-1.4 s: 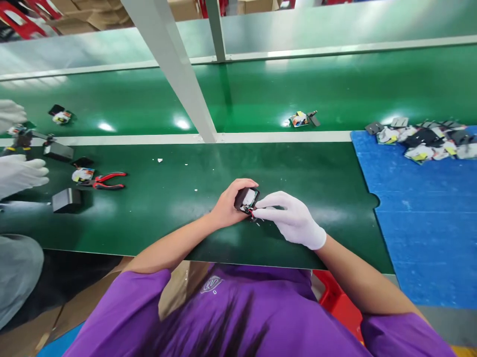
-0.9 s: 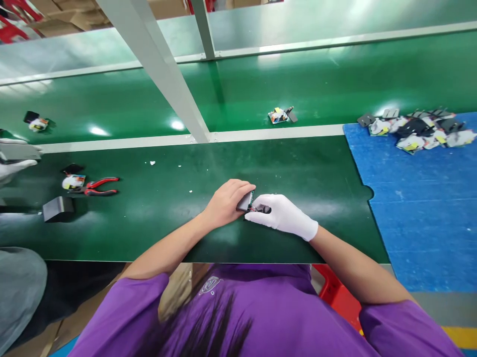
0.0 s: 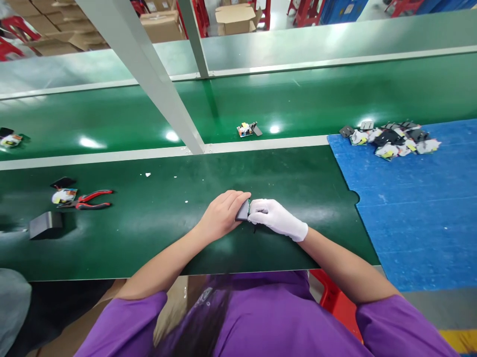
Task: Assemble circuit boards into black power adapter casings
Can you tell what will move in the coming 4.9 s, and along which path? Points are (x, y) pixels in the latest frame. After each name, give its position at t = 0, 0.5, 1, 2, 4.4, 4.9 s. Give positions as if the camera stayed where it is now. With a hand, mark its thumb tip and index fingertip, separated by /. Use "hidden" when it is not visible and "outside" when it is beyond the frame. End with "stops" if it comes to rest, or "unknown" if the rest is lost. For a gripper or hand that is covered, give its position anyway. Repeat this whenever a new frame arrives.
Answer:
black power adapter casing: (243, 209) (238, 204) (238, 206) (237, 203) (21, 213) (16, 212)
black end cap with wires: (256, 222) (255, 219) (255, 220) (257, 211) hidden hidden
left hand: (243, 210)/(253, 197) (247, 217)/(243, 190) (245, 217)/(242, 195) (245, 215)/(244, 192) (30, 202)/(15, 206) (27, 204)/(9, 207)
right hand: (249, 216)/(258, 222) (251, 211)/(258, 215) (250, 213)/(259, 219) (253, 198)/(254, 202) (246, 208)/(244, 206) (246, 207)/(244, 206)

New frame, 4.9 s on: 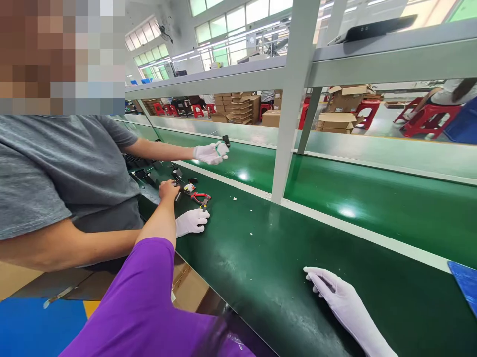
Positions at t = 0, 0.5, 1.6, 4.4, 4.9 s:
circuit board with white compound and black plug plate: (189, 188) (189, 188) (191, 187) (301, 252) (307, 261)
left hand: (180, 183)/(174, 181) (179, 181)/(173, 179) (197, 189)/(191, 184) unknown
right hand: (309, 274)/(303, 272) (308, 275)/(303, 274) (308, 274)/(303, 274) (299, 266)/(303, 265) (304, 277)/(305, 272)

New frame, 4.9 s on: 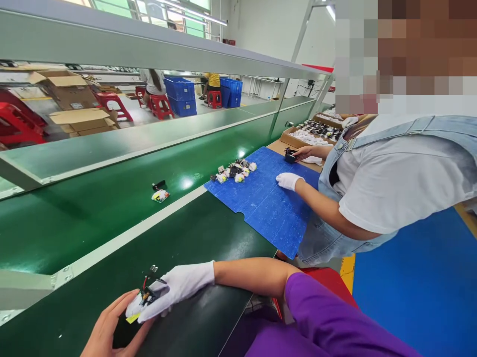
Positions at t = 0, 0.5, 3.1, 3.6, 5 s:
circuit board with white compound and black plug plate: (138, 304) (130, 302) (150, 306) (133, 316) (124, 334)

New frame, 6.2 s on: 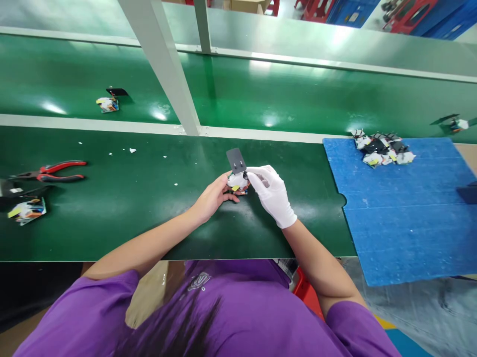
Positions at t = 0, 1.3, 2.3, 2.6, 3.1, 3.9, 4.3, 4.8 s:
circuit board with white compound and black plug plate: (238, 182) (235, 193) (232, 187) (233, 187) (230, 188) (231, 188) (230, 185) (236, 187)
left hand: (231, 174)/(241, 175) (240, 193)/(238, 191) (240, 191)/(232, 186) (238, 190)/(233, 185) (236, 190)/(231, 185) (238, 195)/(231, 188) (237, 186)/(230, 185) (240, 182)/(235, 190)
right hand: (249, 174)/(242, 171) (242, 185)/(239, 181) (246, 183)/(241, 181) (245, 184)/(242, 184) (241, 184)/(243, 186) (238, 186)/(245, 187) (238, 182)/(242, 182) (241, 185)/(235, 179)

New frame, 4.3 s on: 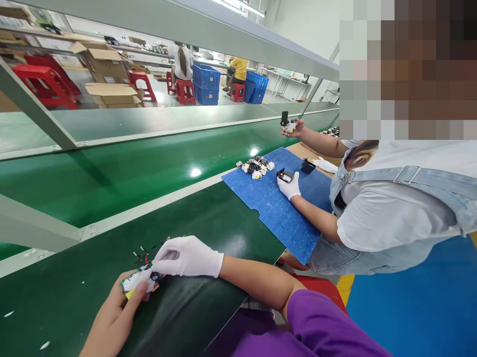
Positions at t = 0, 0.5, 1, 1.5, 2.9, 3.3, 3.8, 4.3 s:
circuit board with white compound and black plug plate: (140, 282) (144, 281) (143, 287) (143, 289) (140, 280) (146, 271) (141, 281) (153, 283)
left hand: (147, 278)/(144, 279) (141, 275)/(149, 282) (143, 284)/(154, 279) (144, 288)/(148, 289) (128, 276)/(148, 258) (133, 278)/(153, 251) (139, 281)/(155, 260) (141, 281)/(159, 274)
right hand: (150, 270)/(156, 266) (147, 275)/(142, 271) (145, 275)/(146, 273) (141, 282)/(142, 277) (145, 272)/(142, 264) (157, 262)/(147, 253) (151, 271)/(142, 269) (140, 296)/(131, 278)

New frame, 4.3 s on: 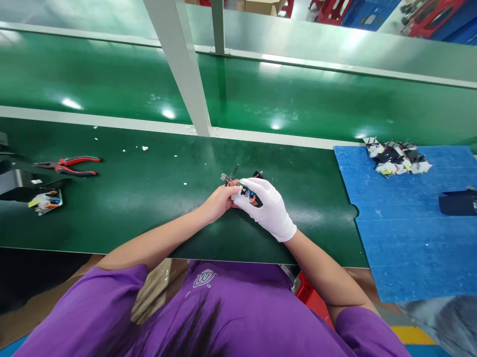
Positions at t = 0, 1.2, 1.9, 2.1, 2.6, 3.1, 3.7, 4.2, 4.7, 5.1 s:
circuit board with white compound and black plug plate: (247, 195) (253, 195) (252, 195) (253, 194) (253, 186) stops
left hand: (242, 188)/(249, 192) (239, 193)/(239, 193) (234, 193)/(240, 190) (234, 191)/(239, 188) (246, 185)/(240, 180) (243, 187)/(242, 184) (238, 186)/(236, 187) stops
right hand: (238, 197)/(238, 181) (243, 196)/(243, 179) (242, 194)/(241, 185) (242, 194)/(244, 184) (245, 192)/(250, 171) stops

